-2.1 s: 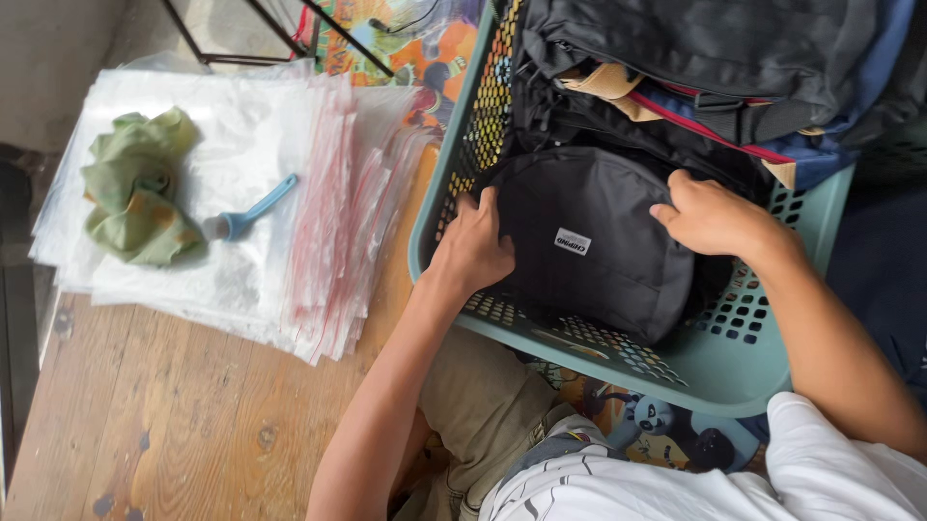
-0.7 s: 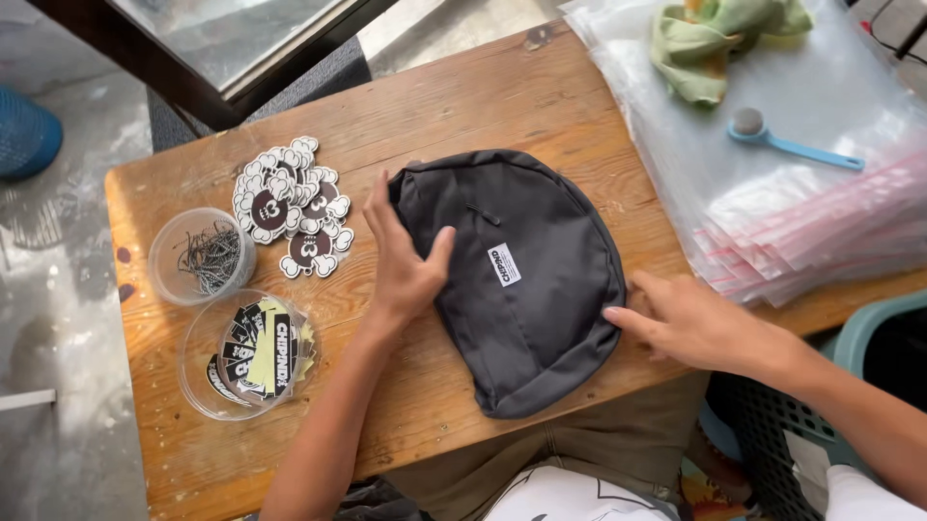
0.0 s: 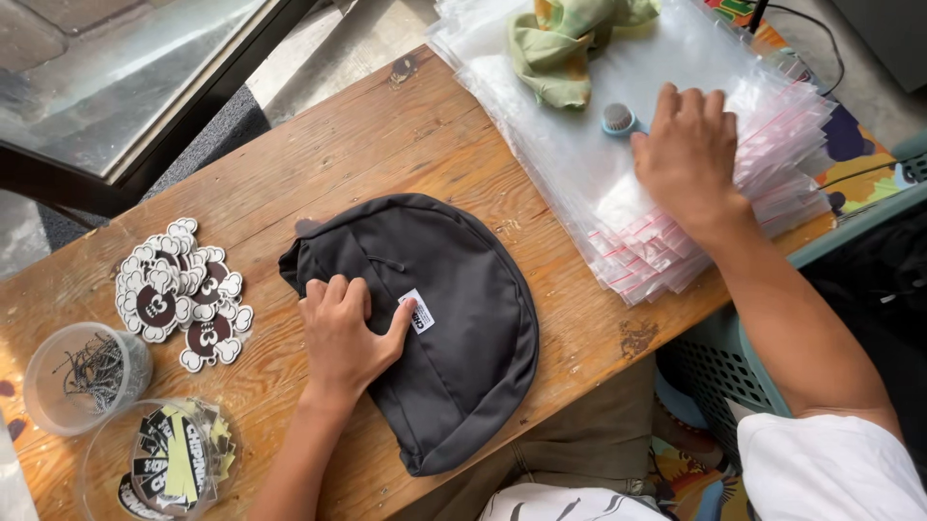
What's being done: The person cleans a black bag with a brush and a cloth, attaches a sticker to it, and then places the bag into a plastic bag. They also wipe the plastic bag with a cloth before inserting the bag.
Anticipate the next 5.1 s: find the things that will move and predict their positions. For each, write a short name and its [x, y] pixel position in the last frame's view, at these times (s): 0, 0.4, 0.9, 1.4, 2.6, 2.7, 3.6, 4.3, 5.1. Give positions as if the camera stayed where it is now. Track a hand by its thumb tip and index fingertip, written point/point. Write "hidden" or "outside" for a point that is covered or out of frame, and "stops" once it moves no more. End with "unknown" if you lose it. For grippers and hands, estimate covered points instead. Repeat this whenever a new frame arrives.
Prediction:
light blue cleaning brush: [647, 130] [591, 148] [386, 217] [444, 351] [388, 189] [369, 210] [516, 362] [444, 417] [557, 253]
left hand: [412, 301]/[364, 321] [373, 307]/[361, 320] [365, 312]/[359, 321] [367, 309]/[362, 311] [379, 307]/[368, 274] [379, 307]/[368, 272] [383, 306]/[370, 270] [383, 308]/[371, 273] [518, 294]/[491, 312]
right hand: [632, 138]/[668, 93] [600, 167]/[606, 136] [391, 220]/[381, 206] [452, 364]/[443, 361] [403, 196]/[385, 182] [390, 218]/[370, 207] [523, 364]/[514, 359] [444, 409]/[445, 414] [572, 264]/[566, 259]

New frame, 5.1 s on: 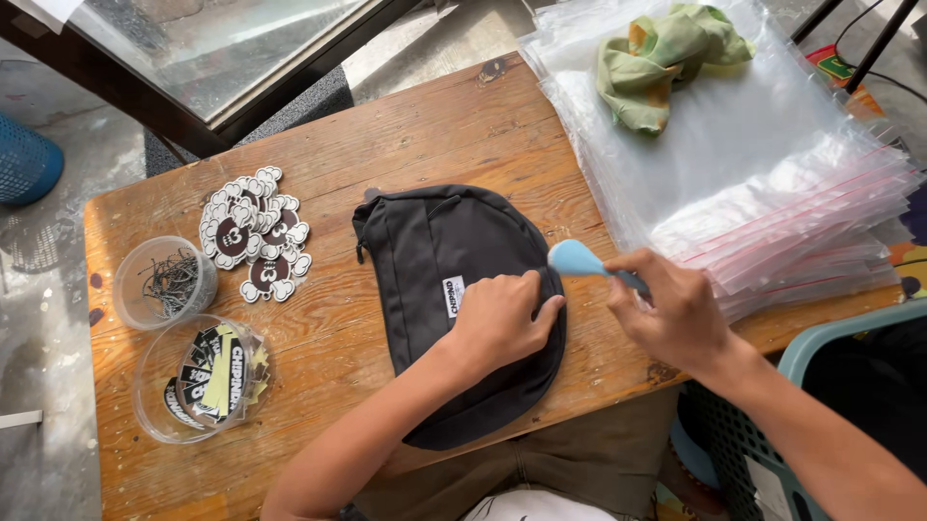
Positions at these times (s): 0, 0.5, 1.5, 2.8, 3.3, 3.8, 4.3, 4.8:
black bag with white label: [463, 307] [463, 310] [469, 316] [469, 315] [468, 315] [468, 317] [455, 319] [446, 316]
light blue cleaning brush: [601, 268] [613, 267] [551, 218] [609, 320] [527, 201] [623, 419] [576, 361] [477, 413]
left hand: [556, 299]/[527, 310] [550, 311]/[525, 309] [533, 309]/[517, 317] [532, 307]/[516, 315] [537, 307]/[523, 320] [548, 307]/[559, 296] [449, 336]/[446, 282] [394, 314]/[389, 276]
right hand: [615, 280]/[610, 274] [625, 275]/[623, 270] [557, 224]/[557, 219] [621, 331]/[623, 331] [538, 205]/[537, 203] [636, 422]/[636, 428] [599, 380]/[596, 367] [492, 422]/[494, 413]

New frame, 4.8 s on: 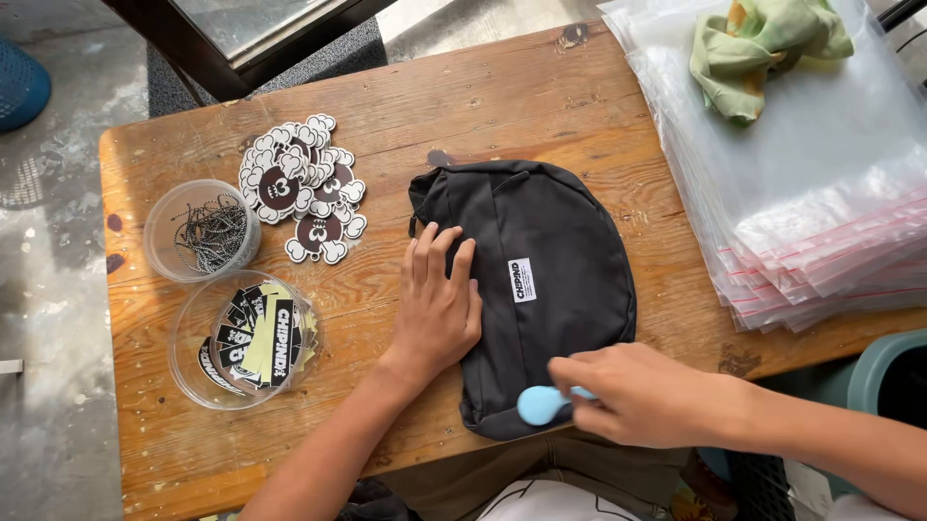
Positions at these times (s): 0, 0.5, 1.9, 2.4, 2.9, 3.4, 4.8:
light blue cleaning brush: [562, 398] [659, 345] [500, 282] [527, 352] [520, 195] [522, 365] [645, 261]
left hand: [471, 287]/[473, 246] [478, 288]/[478, 248] [451, 274]/[450, 229] [472, 282]/[469, 231] [474, 288]/[471, 234] [467, 283]/[464, 232] [500, 305]/[492, 245]
right hand: [579, 408]/[581, 399] [687, 353]/[669, 342] [514, 298]/[513, 284] [553, 362]/[538, 356] [532, 209]/[529, 192] [540, 383]/[534, 365] [657, 283]/[663, 272]

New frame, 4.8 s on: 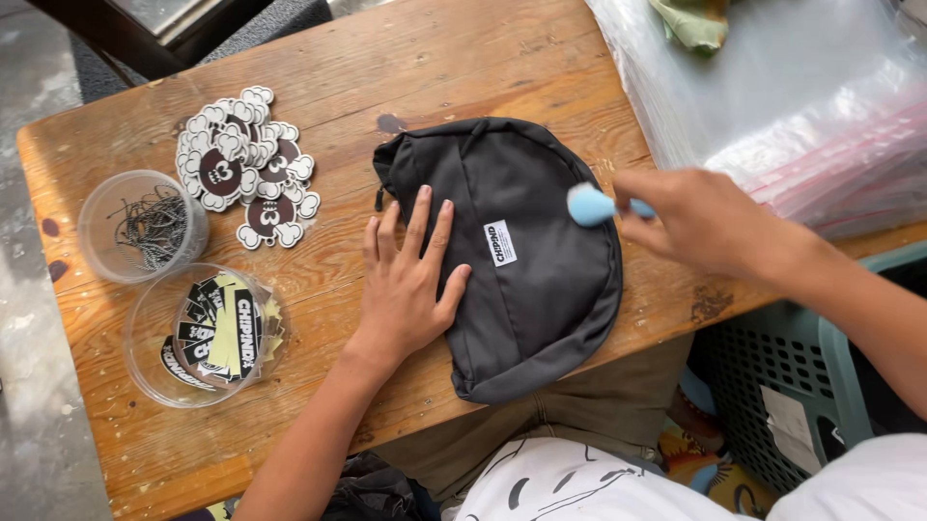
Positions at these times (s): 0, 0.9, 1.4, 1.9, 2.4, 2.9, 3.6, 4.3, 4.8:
black bag with white label: [510, 255] [501, 252] [498, 255] [516, 226] stops
light blue cleaning brush: [611, 207] [477, 370] [588, 316] [739, 196] [583, 55] [528, 187] [528, 185] [528, 187] [442, 112]
left hand: [466, 268]/[450, 205] [456, 265]/[444, 205] [453, 264]/[435, 206] [392, 286]/[453, 253] [446, 264]/[445, 277] [452, 241]/[451, 228] [409, 175]/[419, 145] [419, 191]/[413, 142] [418, 191]/[408, 148]
right hand: [625, 229]/[631, 216] [490, 361]/[483, 364] [620, 306]/[602, 301] [674, 208]/[702, 185] [570, 90]/[596, 89] [526, 201]/[544, 182] [522, 201]/[547, 181] [521, 202]/[546, 183] [462, 129]/[448, 105]

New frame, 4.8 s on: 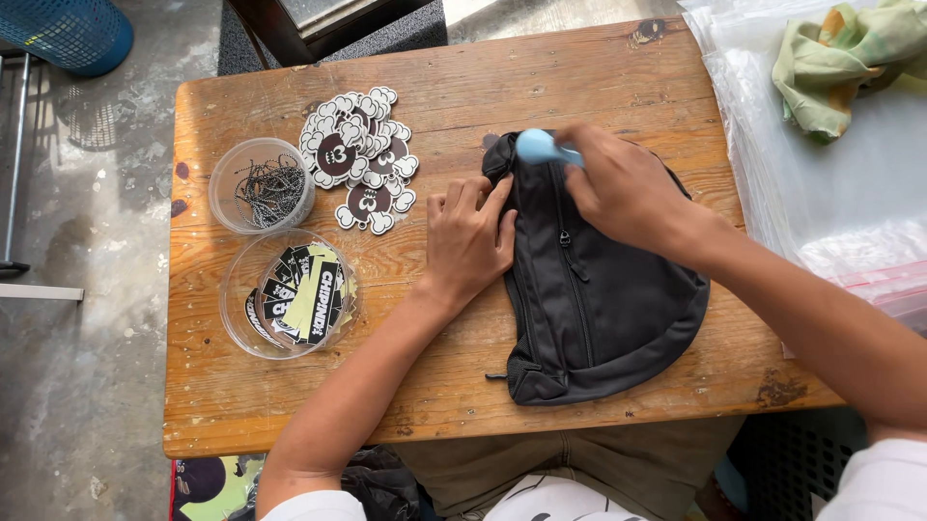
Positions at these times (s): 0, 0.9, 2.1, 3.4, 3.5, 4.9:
light blue cleaning brush: [555, 151] [578, 309] [699, 300] [580, 162] [616, 156] [575, 381]
left hand: [511, 216]/[513, 176] [536, 237]/[508, 186] [540, 246]/[529, 189] [540, 246]/[529, 190] [539, 247]/[527, 189] [527, 238]/[528, 191]
right hand: [571, 170]/[562, 145] [598, 323]/[575, 302] [718, 324]/[685, 296] [591, 169]/[577, 160] [626, 168]/[608, 152] [590, 384]/[557, 380]

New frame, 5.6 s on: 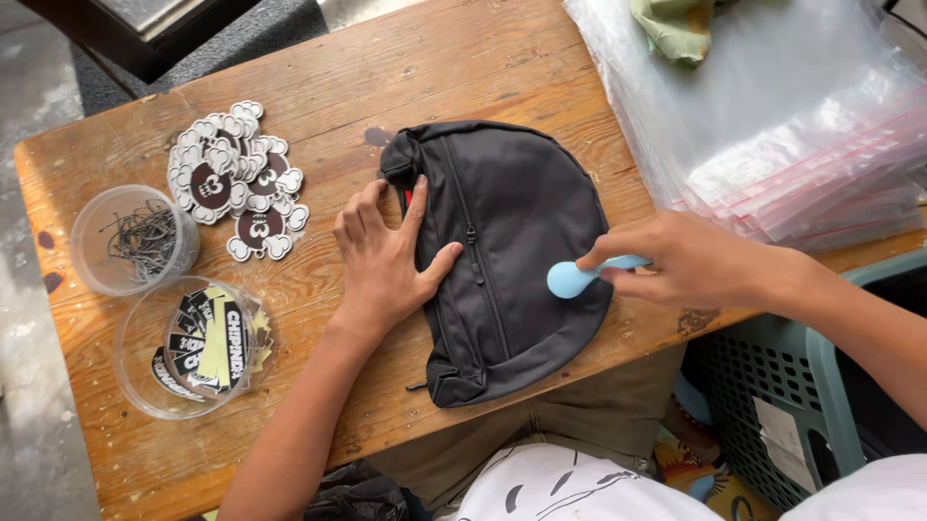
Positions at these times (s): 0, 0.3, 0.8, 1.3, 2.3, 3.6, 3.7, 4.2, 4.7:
black bag with white label: [501, 260] [507, 258] [507, 258] [510, 255] [490, 229] [489, 252] stops
light blue cleaning brush: [595, 269] [575, 186] [463, 215] [385, 268] [535, 186] [650, 177] hidden hidden hidden
left hand: [458, 245]/[423, 182] [457, 245]/[421, 181] [436, 232]/[418, 183] [289, 201]/[347, 192] [490, 302]/[501, 257] [202, 342]/[135, 302] [222, 337]/[142, 289] [222, 343]/[167, 298] [222, 344]/[170, 301]
right hand: [611, 280]/[587, 275] [600, 196]/[579, 180] [482, 222]/[487, 199] [424, 276]/[432, 255] [543, 208]/[559, 194] [404, 255]/[403, 235] [322, 266]/[334, 254] [162, 219]/[168, 228] [171, 227]/[164, 234]

